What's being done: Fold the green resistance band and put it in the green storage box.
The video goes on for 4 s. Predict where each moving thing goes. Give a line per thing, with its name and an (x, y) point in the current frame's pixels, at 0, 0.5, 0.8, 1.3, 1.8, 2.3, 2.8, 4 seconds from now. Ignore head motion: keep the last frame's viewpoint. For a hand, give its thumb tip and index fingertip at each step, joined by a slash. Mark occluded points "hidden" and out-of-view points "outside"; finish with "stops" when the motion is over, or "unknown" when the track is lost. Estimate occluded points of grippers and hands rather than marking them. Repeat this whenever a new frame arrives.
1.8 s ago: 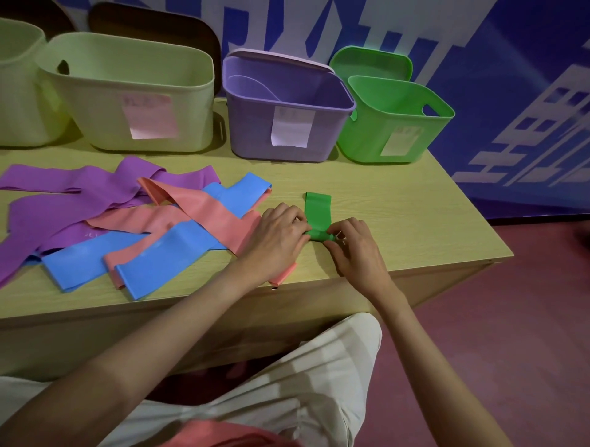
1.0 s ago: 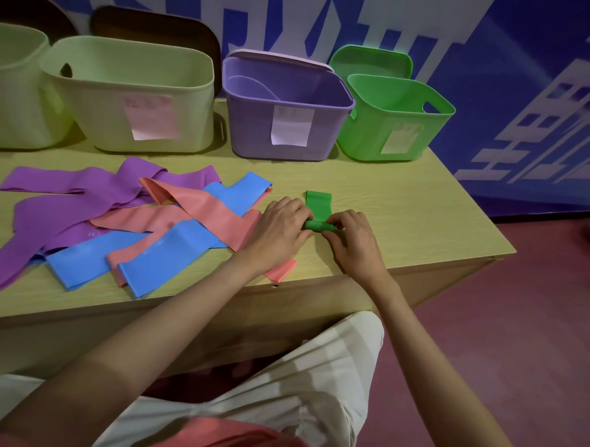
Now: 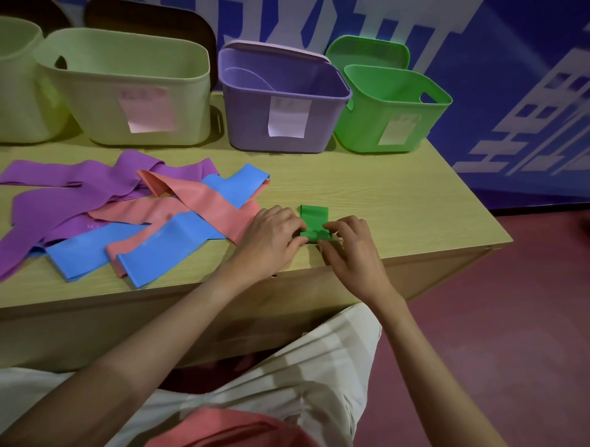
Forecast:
green resistance band: (314, 226) (314, 221) (315, 220) (316, 216) (314, 232) (317, 229) (317, 220) (307, 187)
left hand: (306, 236)/(301, 226) (306, 227)/(307, 216) (307, 223)/(306, 211) (309, 216)/(308, 206) (309, 237)/(306, 221) (309, 228)/(309, 216) (309, 222)/(315, 206) (295, 187)/(291, 175)
right hand: (324, 240)/(327, 228) (326, 230)/(326, 220) (323, 236)/(326, 223) (321, 229)/(323, 215) (324, 235)/(321, 227) (321, 237)/(326, 223) (324, 220)/(323, 214) (310, 200)/(315, 181)

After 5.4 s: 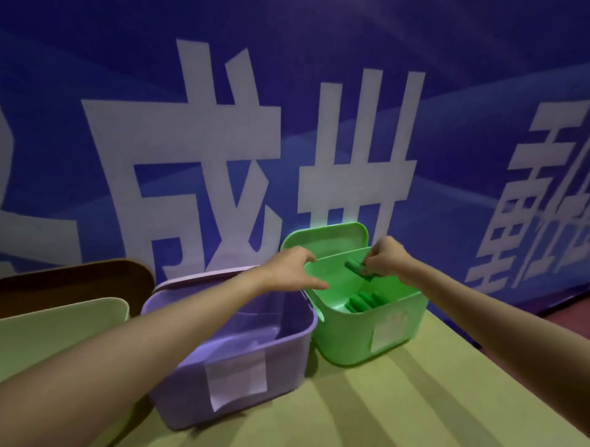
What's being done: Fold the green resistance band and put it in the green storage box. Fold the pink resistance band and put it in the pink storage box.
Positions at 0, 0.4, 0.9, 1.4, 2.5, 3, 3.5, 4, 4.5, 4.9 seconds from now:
green resistance band: (358, 269) (350, 290) (352, 303) (346, 309) (344, 309) (345, 307) hidden hidden hidden hidden
left hand: (328, 284)/(314, 255) (328, 291)/(312, 258) (327, 290)/(314, 262) (327, 291)/(314, 264) (328, 290)/(315, 267) (304, 269)/(294, 249) (130, 418)/(131, 366) outside outside outside
right hand: (367, 268)/(372, 268) (362, 291)/(362, 283) (355, 296)/(346, 297) (345, 300)/(336, 306) (347, 298)/(337, 302) (340, 266)/(336, 272) (239, 355)/(245, 333) outside outside outside

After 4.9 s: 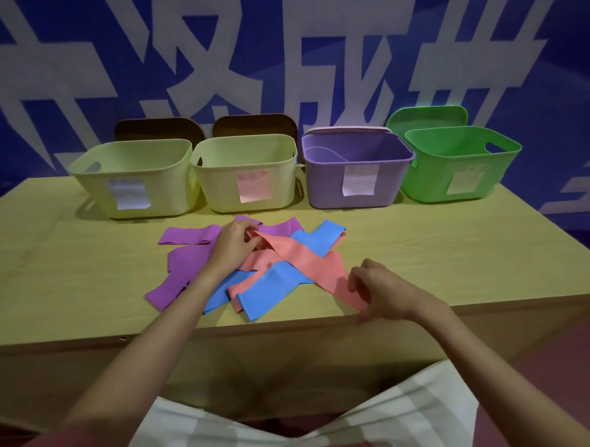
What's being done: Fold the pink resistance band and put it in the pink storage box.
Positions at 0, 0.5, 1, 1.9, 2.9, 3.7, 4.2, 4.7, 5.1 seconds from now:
pink resistance band: (313, 264) (307, 261) (326, 235) (385, 248) (386, 253) (383, 258) stops
left hand: (257, 237)/(255, 228) (239, 225)/(248, 219) (256, 237)/(253, 231) (378, 293)/(389, 291) (370, 290)/(372, 282) (370, 302)/(368, 296) (369, 293)/(366, 293) (369, 290)/(365, 290) (371, 296)/(366, 293)
right hand: (354, 319)/(352, 288) (367, 252)/(366, 258) (397, 213)/(395, 216) (398, 205)/(395, 203) (383, 306)/(384, 291) (384, 304)/(385, 301) stops

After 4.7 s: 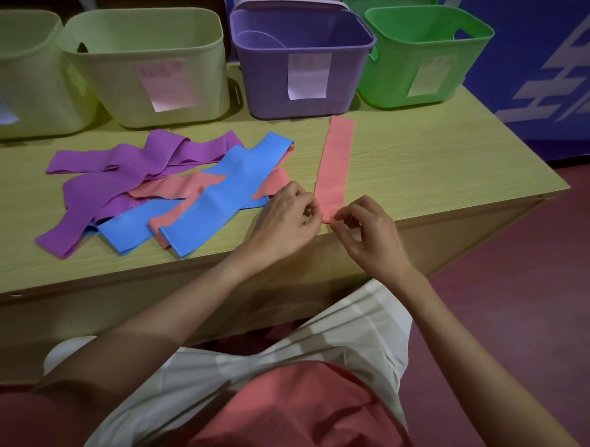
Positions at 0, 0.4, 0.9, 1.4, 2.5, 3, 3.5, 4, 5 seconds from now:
right hand: (333, 222)/(337, 220) (333, 220)/(336, 217) (338, 223)/(339, 220) (334, 218)/(338, 214) (334, 216)/(337, 208) (333, 216)/(336, 215) (338, 212)/(336, 208) (337, 217)/(336, 218) (338, 213)/(339, 213)

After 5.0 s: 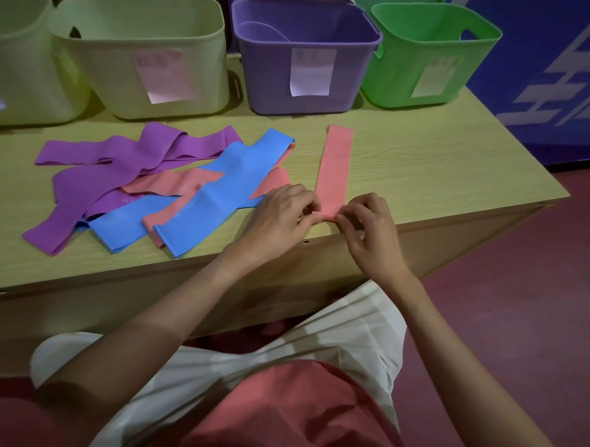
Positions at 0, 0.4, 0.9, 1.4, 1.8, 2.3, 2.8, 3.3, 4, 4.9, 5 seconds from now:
pink resistance band: (333, 177) (333, 178) (333, 177) (334, 179) (334, 178) (334, 174) (328, 184) (329, 182) (329, 181) (326, 189) (326, 189)
left hand: (324, 214)/(316, 210) (321, 211)/(318, 209) (324, 213)/(317, 202) (316, 207)/(316, 205) (320, 205)/(319, 197) (318, 206)/(317, 201) (318, 214)/(315, 207) (317, 209)/(315, 206) (319, 210)/(315, 202) (316, 217)/(313, 210) (315, 216)/(312, 211)

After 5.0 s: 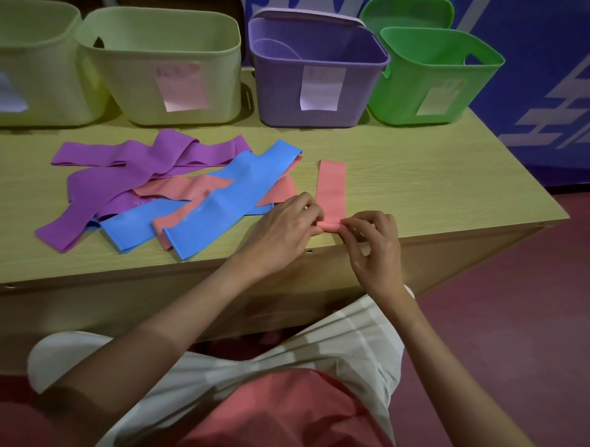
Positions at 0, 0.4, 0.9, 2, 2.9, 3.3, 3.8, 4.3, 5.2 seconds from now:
pink resistance band: (331, 200) (331, 198) (332, 196) (317, 216) (295, 216) (297, 216) (301, 214) (291, 213) (290, 211)
left hand: (319, 226)/(317, 221) (320, 221)/(317, 215) (321, 215)/(319, 210) (307, 194)/(311, 204) (290, 194)/(288, 188) (285, 188)/(290, 200) (293, 191)/(296, 183) (287, 186)/(289, 191) (284, 189)/(286, 193)
right hand: (345, 227)/(345, 221) (342, 225)/(341, 220) (338, 221)/(341, 212) (333, 205)/(334, 193) (320, 193)/(311, 190) (307, 208)/(308, 183) (316, 204)/(313, 198) (306, 206)/(309, 187) (304, 210)/(306, 189)

